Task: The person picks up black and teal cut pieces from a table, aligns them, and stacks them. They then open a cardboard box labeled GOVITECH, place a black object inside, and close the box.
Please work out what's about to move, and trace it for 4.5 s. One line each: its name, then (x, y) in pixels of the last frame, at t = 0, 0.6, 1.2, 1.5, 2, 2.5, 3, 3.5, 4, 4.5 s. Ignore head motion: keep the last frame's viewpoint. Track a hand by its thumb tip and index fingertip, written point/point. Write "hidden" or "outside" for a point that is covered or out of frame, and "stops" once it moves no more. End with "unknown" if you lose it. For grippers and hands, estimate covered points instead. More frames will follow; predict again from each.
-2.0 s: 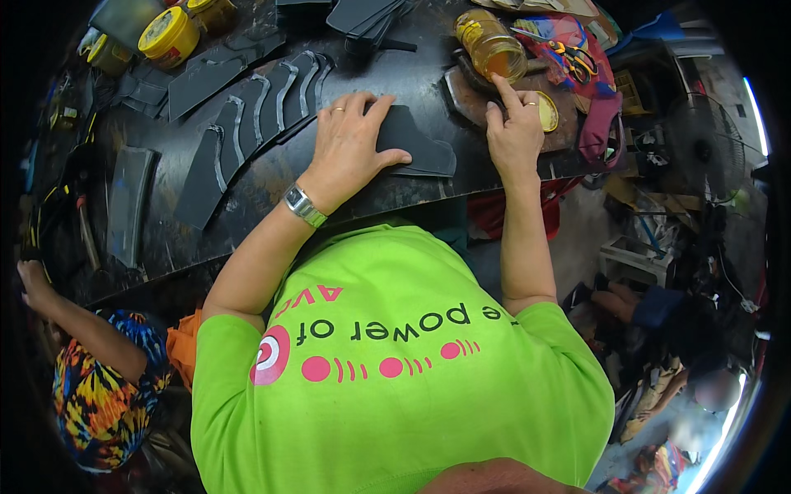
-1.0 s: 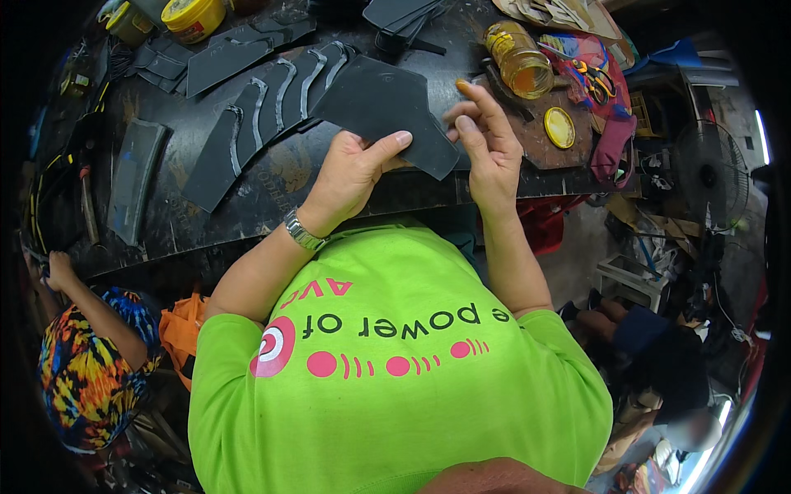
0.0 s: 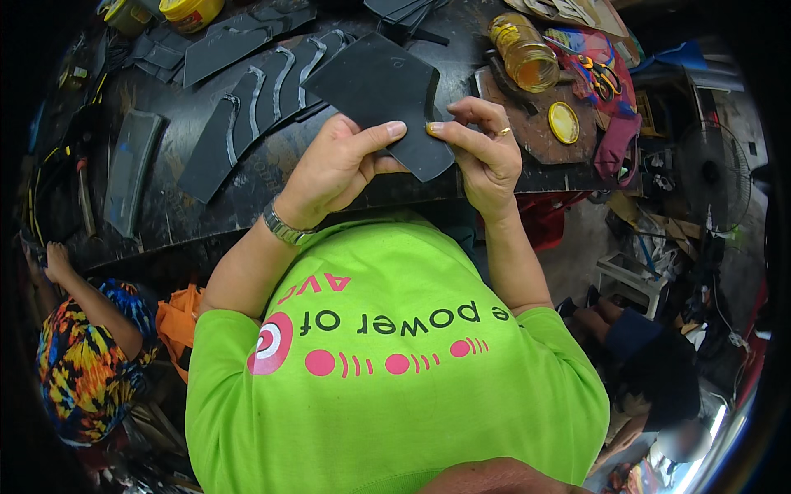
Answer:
black curved cut piece: (377, 96) (369, 89) (355, 81) (179, 67) (185, 64) (208, 65) stops
black curved cut piece: (421, 136) (421, 136) (421, 136) (421, 136) (421, 136) (421, 136) (421, 136) (430, 134) (421, 121) (389, 89)
left hand: (396, 121)/(415, 125) (388, 107)/(411, 124) (375, 98)/(390, 110) (217, 78)/(225, 84) (207, 68)/(219, 67) (184, 73)/(200, 80) (404, 139)/(401, 101) (412, 143)/(406, 101) (412, 113)/(407, 78) (402, 111)/(419, 103)
right hand: (439, 142)/(431, 126) (451, 152)/(438, 148) (437, 168)/(411, 170) (498, 99)/(520, 73) (490, 102)/(515, 72) (494, 101)/(525, 75) (515, 103)/(522, 80) (522, 110)/(524, 85) (463, 136)/(488, 73) (461, 115)/(467, 70)

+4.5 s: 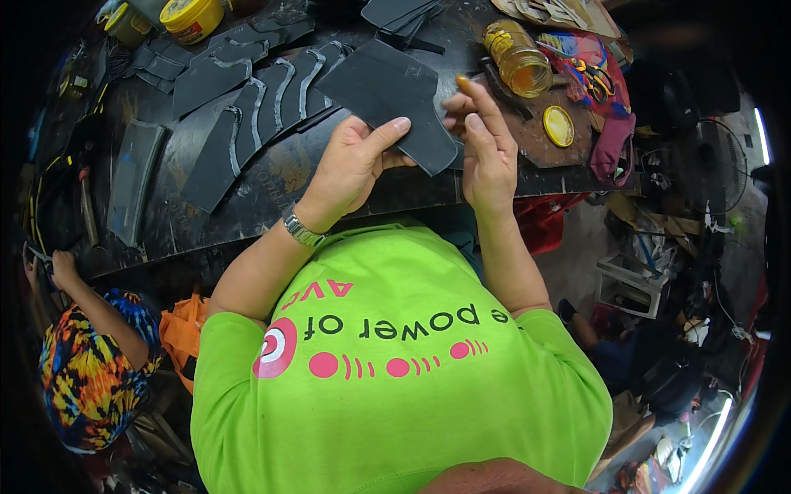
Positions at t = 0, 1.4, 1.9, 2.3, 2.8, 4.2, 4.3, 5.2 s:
black curved cut piece: (387, 99) (372, 81) (334, 72) (168, 103) (182, 96) (195, 91) stops
black curved cut piece: hidden (406, 139) (406, 139) (406, 139) (406, 139) (404, 116) (401, 111) (378, 108)
left hand: (399, 120)/(416, 112) (390, 99)/(405, 106) (338, 87)/(342, 96) (177, 108)/(184, 111) (192, 100)/(200, 107) (376, 119)/(376, 101) (375, 112)/(376, 97) (393, 133)/(411, 131)
right hand: (457, 122)/(462, 78) (446, 156)/(428, 144) (447, 154)/(435, 135) (485, 117)/(508, 89) (487, 117)/(513, 88) (498, 125)/(509, 88) (460, 142)/(488, 76) (428, 129)/(426, 89)

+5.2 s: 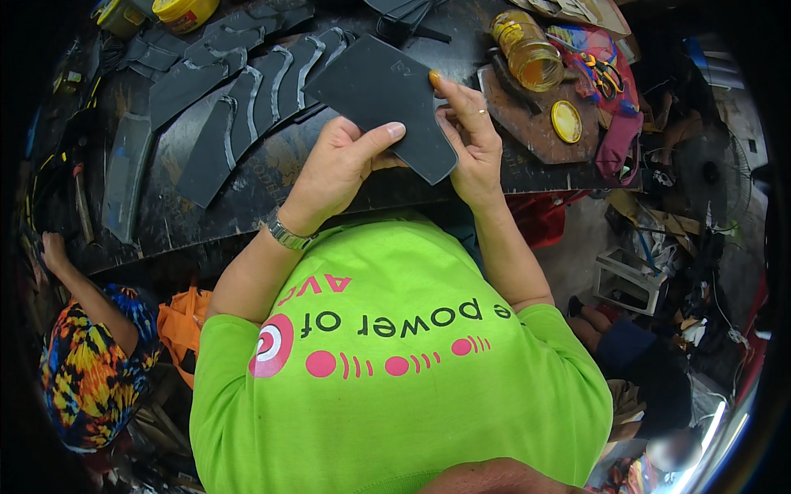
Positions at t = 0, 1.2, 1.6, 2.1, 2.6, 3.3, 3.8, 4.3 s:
black curved cut piece: (381, 99) (350, 76) (351, 79) (211, 83) (164, 105) (172, 104) stops
left hand: (396, 124)/(415, 123) (360, 94)/(376, 104) (365, 99)/(378, 107) (225, 93)/(229, 103) (181, 110)/(186, 111) (184, 118)/(185, 113) (434, 125)/(442, 110) (426, 130)/(432, 120)
right hand: (433, 120)/(432, 79) (445, 133)/(424, 119) (447, 145)/(412, 145) (471, 105)/(469, 78) (454, 108)/(466, 69) (449, 107)/(478, 63) (449, 106)/(479, 62) outside

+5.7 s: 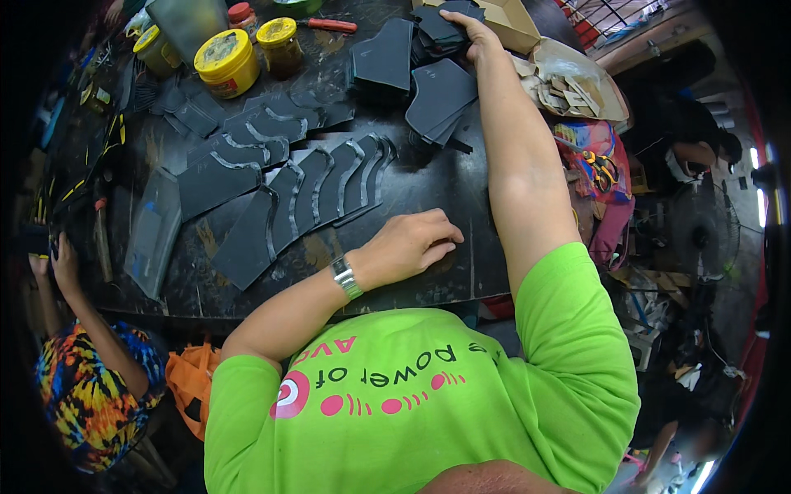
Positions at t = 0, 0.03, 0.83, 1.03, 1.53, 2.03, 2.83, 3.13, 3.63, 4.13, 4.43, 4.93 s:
pile of black and teal cut pieces: (442, 30) (443, 30) (445, 29) (446, 28) (449, 30) (481, 24) (476, 40) (478, 44) (468, 58) stops
left hand: (452, 244)/(460, 235) (454, 241)/(463, 233) (435, 55)/(431, 35) (432, 55)/(430, 36) (440, 69)/(431, 21) (445, 85)/(433, 17) (415, 73)/(412, 34) (424, 86)/(422, 49) (448, 141)/(455, 103) (456, 156)/(466, 123) (470, 211)/(482, 179) (462, 225)/(474, 197)
right hand: (441, 15)/(446, 19) (442, 15)/(447, 19) (448, 8)/(452, 13) (449, 8)/(455, 15) (456, 9)/(458, 9) (484, 2)/(568, 3) (447, 42)/(414, 6) (445, 47)/(413, 7) (475, 32)/outside (459, 39)/(444, 5) (464, 42)/(452, 4) (460, 35)/(452, 4)

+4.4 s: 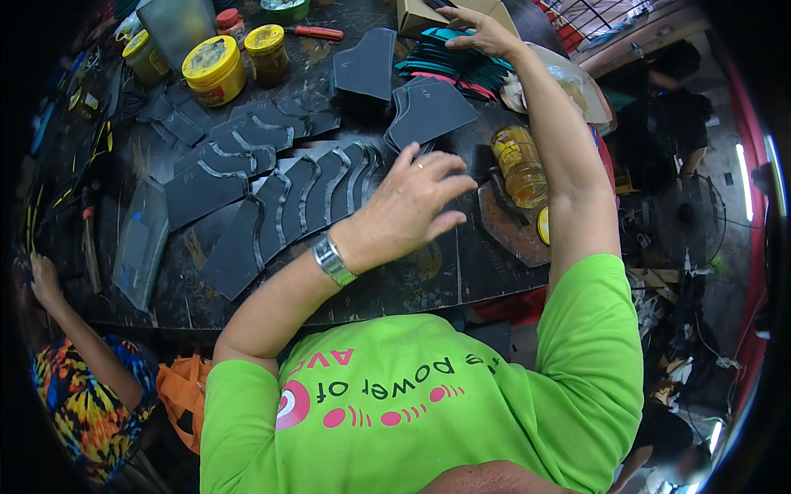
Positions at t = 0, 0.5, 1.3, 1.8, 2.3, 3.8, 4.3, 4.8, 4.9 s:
bunch of notched black cut pieces: hidden (455, 44) (455, 44) (450, 44) (451, 42) (521, 42) (466, 193) (428, 241) (431, 244)
left hand: (456, 217)/(467, 184) (448, 231)/(459, 203) (441, 226)/(451, 199) (439, 227)/(448, 201) (438, 228)/(446, 203) (438, 227)/(447, 201) (366, 199)/(424, 183) (353, 232)/(379, 228) (356, 238)/(377, 222)
right hand: (449, 48)/(438, 10) (445, 41)/(438, 10) (445, 45)/(438, 16) (444, 59)/(434, 17) (445, 51)/(436, 13) (521, 24)/outside (540, 171)/(566, 120) (503, 223)/(508, 181) (506, 225)/(507, 184)

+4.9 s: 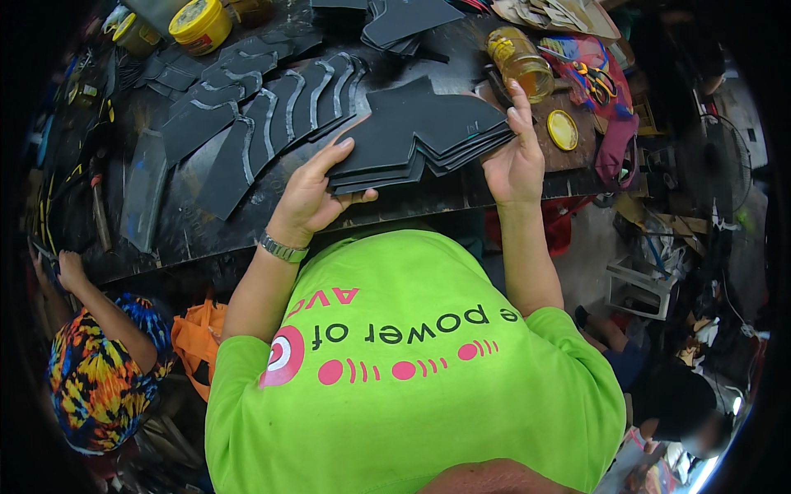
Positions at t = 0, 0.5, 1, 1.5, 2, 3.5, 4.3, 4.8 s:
bunch of notched black cut pieces: (418, 130) (406, 132) (397, 130) (396, 128) (389, 130) (422, 161) stops
stack of black curved cut pieces: (409, 21) (409, 21) (409, 21) (409, 21) (409, 21) (409, 21) (414, 14) (397, 1)
left hand: (343, 139)/(367, 125) (323, 129)/(363, 111) (340, 155)/(352, 125) (349, 153)/(356, 131) (349, 151)/(347, 127) (414, 138)/(408, 96) (410, 33)/(370, 24) (395, 24)/(360, 17)
right hand: (506, 115)/(504, 79) (469, 138)/(478, 93) (465, 139)/(471, 105) (465, 140)/(465, 110) (458, 143)/(462, 110) (548, 106)/(558, 80) (438, 8)/(478, 8) (410, 1)/(459, 2)

